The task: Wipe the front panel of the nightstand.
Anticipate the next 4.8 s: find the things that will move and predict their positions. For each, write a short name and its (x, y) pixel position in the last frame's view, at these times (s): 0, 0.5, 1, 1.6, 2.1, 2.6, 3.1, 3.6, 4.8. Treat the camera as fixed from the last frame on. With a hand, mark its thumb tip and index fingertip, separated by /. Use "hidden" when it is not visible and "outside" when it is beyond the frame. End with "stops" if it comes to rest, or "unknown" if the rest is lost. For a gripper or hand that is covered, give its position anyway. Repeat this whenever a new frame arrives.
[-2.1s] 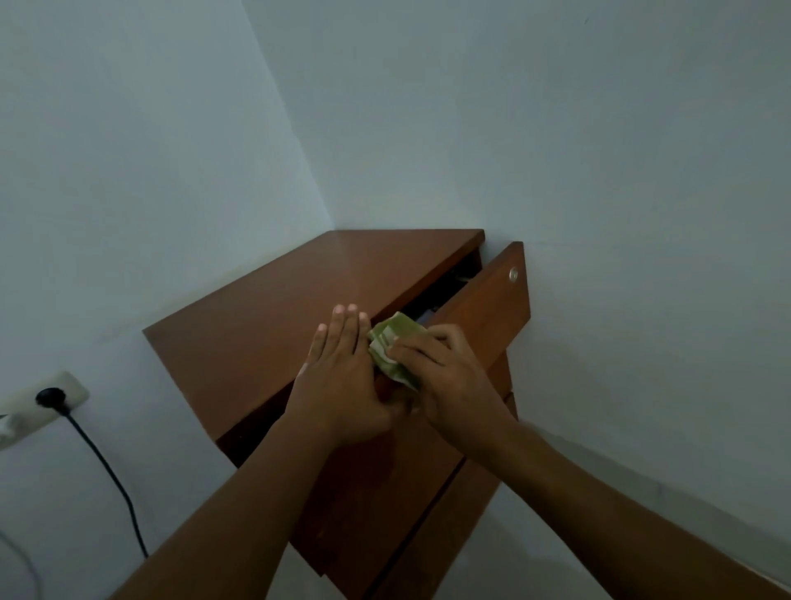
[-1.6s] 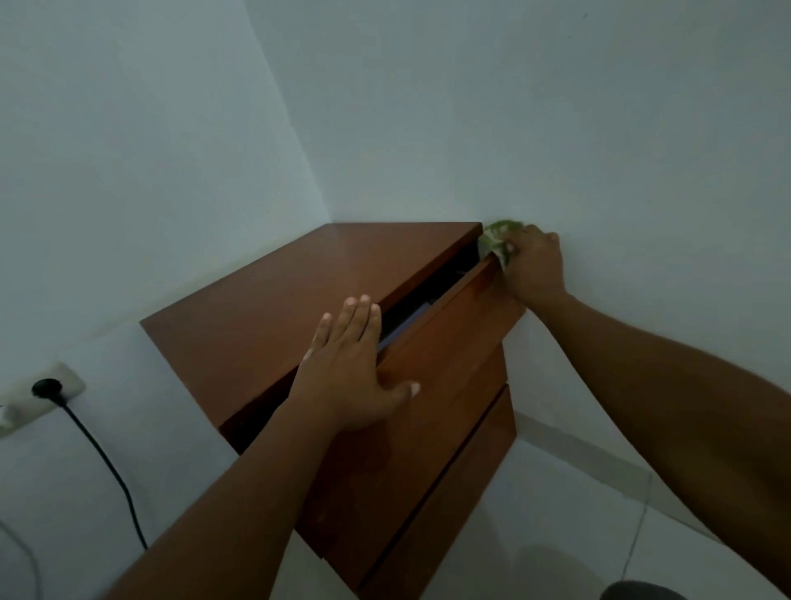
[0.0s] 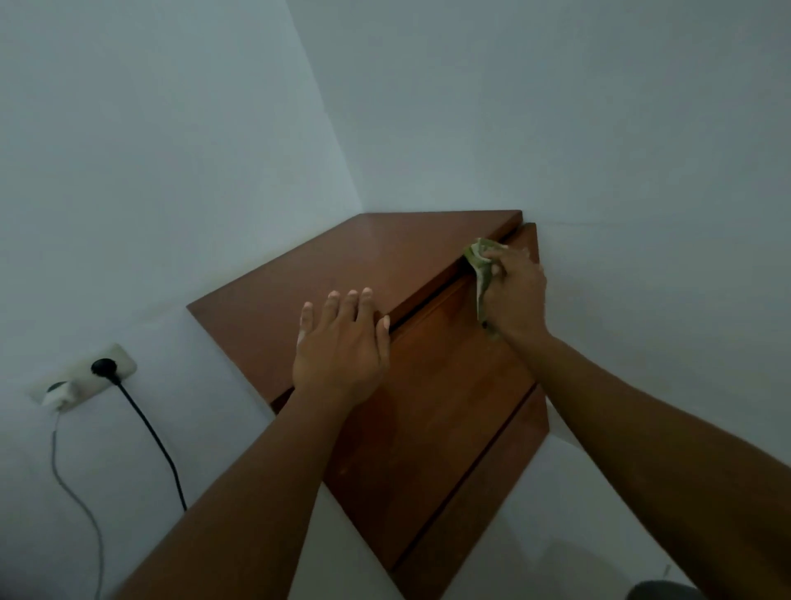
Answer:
green striped cloth: (483, 275) (373, 355) (387, 337) (402, 343) (383, 345) (400, 368) (480, 328) (484, 263) (491, 292)
wooden drawer with lock: (426, 365) (420, 342) stops
left hand: (385, 318)/(366, 288) (327, 347)/(316, 310) (315, 342)/(307, 309) (315, 344)/(304, 318) (327, 344)/(329, 302) (375, 326)/(380, 282) (374, 344)/(393, 306) (376, 341)/(394, 302) (382, 349)/(402, 313)
right hand: (492, 264)/(483, 258) (360, 391)/(377, 348) (381, 387)/(399, 347) (391, 375)/(414, 346) (372, 373)/(395, 337) (399, 388)/(420, 359) (491, 332)/(503, 320) (480, 274)/(500, 257) (477, 310)/(497, 291)

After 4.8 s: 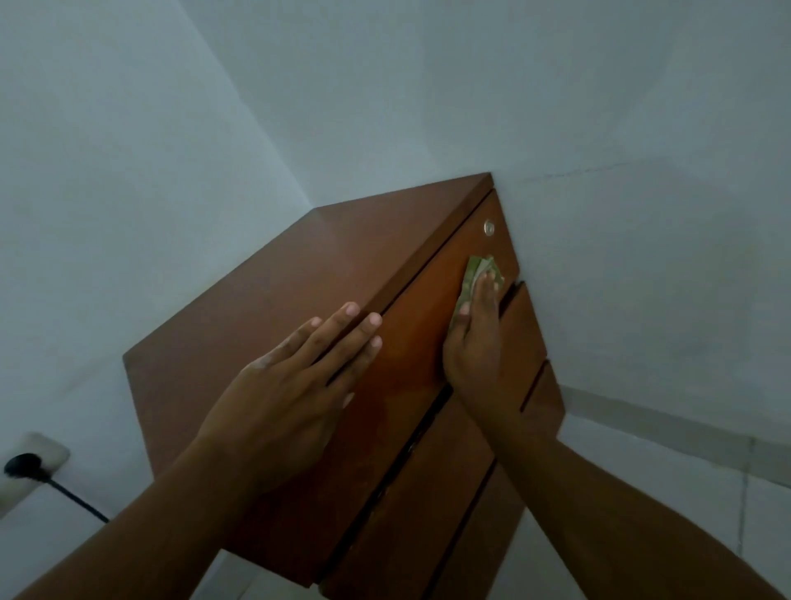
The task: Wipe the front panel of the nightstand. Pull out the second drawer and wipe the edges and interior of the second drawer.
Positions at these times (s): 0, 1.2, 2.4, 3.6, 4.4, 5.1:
green striped cloth: (478, 278) (461, 413) (450, 466) (429, 506) (456, 485) (503, 362)
plain wooden drawer: (439, 464) (439, 464) (453, 529) (496, 593) (503, 545) (505, 475)
left hand: (350, 391)/(368, 334) (391, 548)/(371, 485) (407, 583)/(335, 527) outside/(337, 578) (470, 540)/(420, 437) (512, 450)/(482, 361)
right hand: (465, 305)/(485, 275) (468, 390)/(452, 379) (453, 446)/(436, 424) (467, 510)/(430, 496) (457, 494)/(432, 484) (520, 378)/(495, 356)

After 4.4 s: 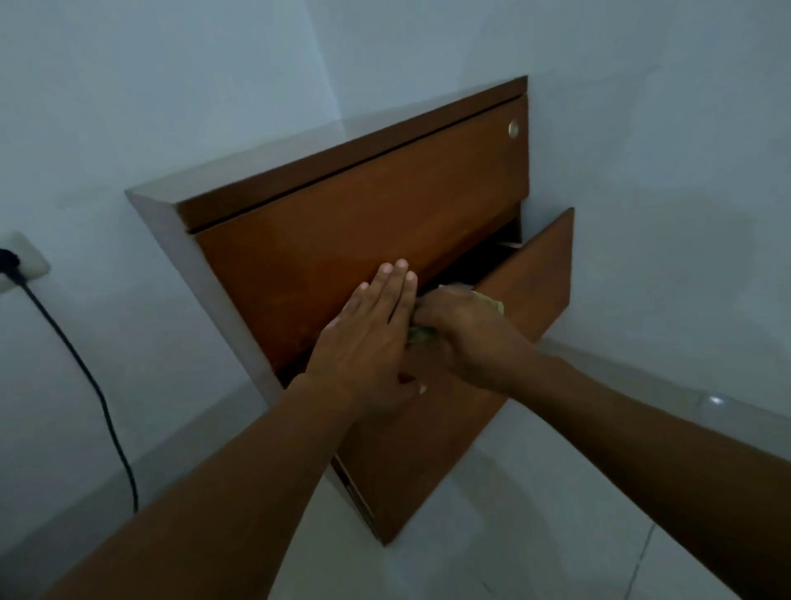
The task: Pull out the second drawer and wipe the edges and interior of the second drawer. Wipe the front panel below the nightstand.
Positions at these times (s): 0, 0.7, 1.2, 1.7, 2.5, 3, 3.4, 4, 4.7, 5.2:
green striped cloth: (433, 319) (496, 249) (554, 206) (487, 299) (464, 308) (375, 352) (486, 282) (493, 308) (521, 282) (496, 248)
plain wooden drawer: (463, 384) (466, 359) (453, 360) (443, 347) (432, 331) stops
left hand: (433, 374)/(409, 265) (487, 323)/(478, 235) (489, 315)/(475, 231) (401, 340)/(387, 286) (352, 346)/(364, 294) (352, 334)/(367, 281) (412, 309)/(424, 258) (445, 275)/(457, 217) (441, 279)/(455, 227) (429, 282)/(447, 233)
right hand: (432, 321)/(409, 321) (509, 264)/(490, 244) (562, 245)/(561, 211) (483, 315)/(504, 286) (467, 327)/(483, 293) (375, 385)/(386, 344) (482, 296)/(496, 279) (488, 318)/(507, 305) (517, 292)/(533, 283) (496, 258)/(515, 238)

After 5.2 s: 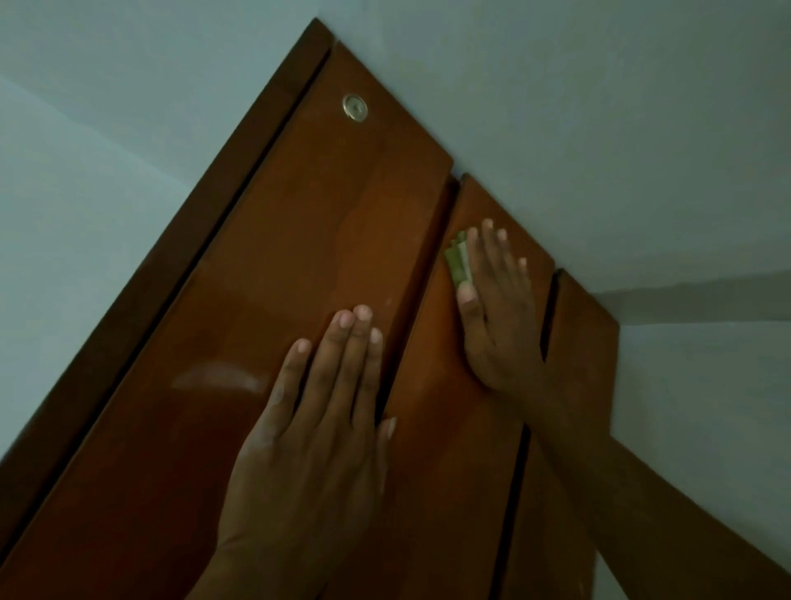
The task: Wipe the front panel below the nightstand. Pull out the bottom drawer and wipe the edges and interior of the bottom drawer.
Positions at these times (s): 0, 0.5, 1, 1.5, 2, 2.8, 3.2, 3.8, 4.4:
green striped cloth: (460, 262) (524, 309) (528, 427) (504, 553) (542, 560) (608, 564) outside outside (589, 415)
plain wooden drawer: (562, 458) (562, 458) (562, 458) (562, 458) outside (587, 588) outside outside (596, 563)
left hand: (385, 416)/(363, 330) (388, 409)/(358, 323) outside/(361, 512) outside outside outside outside outside outside/(518, 567)
right hand: (468, 280)/(476, 230) (538, 302)/(538, 279) (533, 420)/(524, 388) (472, 524)/(462, 491) (497, 521)/(482, 499) (573, 523)/(545, 498) outside outside (558, 411)/(559, 384)

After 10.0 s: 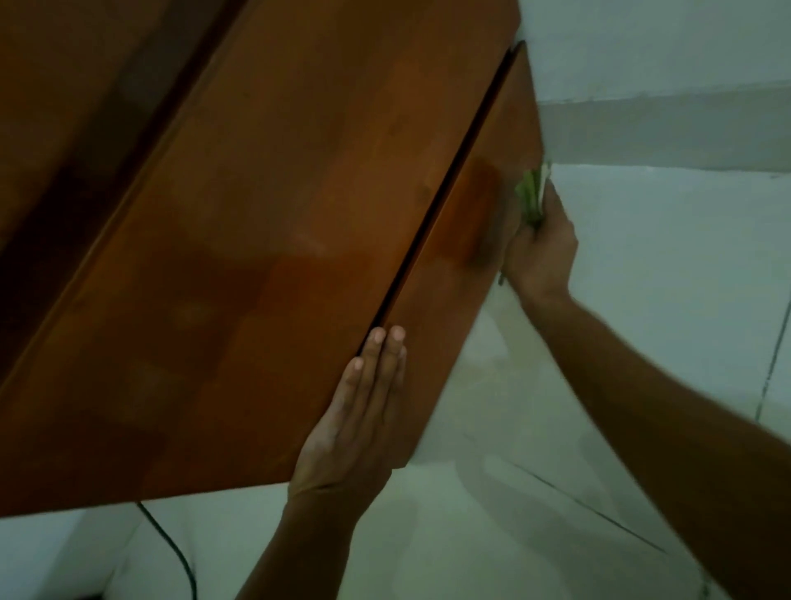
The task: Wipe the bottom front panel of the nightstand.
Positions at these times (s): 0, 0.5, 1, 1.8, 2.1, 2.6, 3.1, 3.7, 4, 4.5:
green striped cloth: hidden hidden (462, 264) (420, 339) (372, 396) (470, 378) (426, 477) hidden hidden hidden

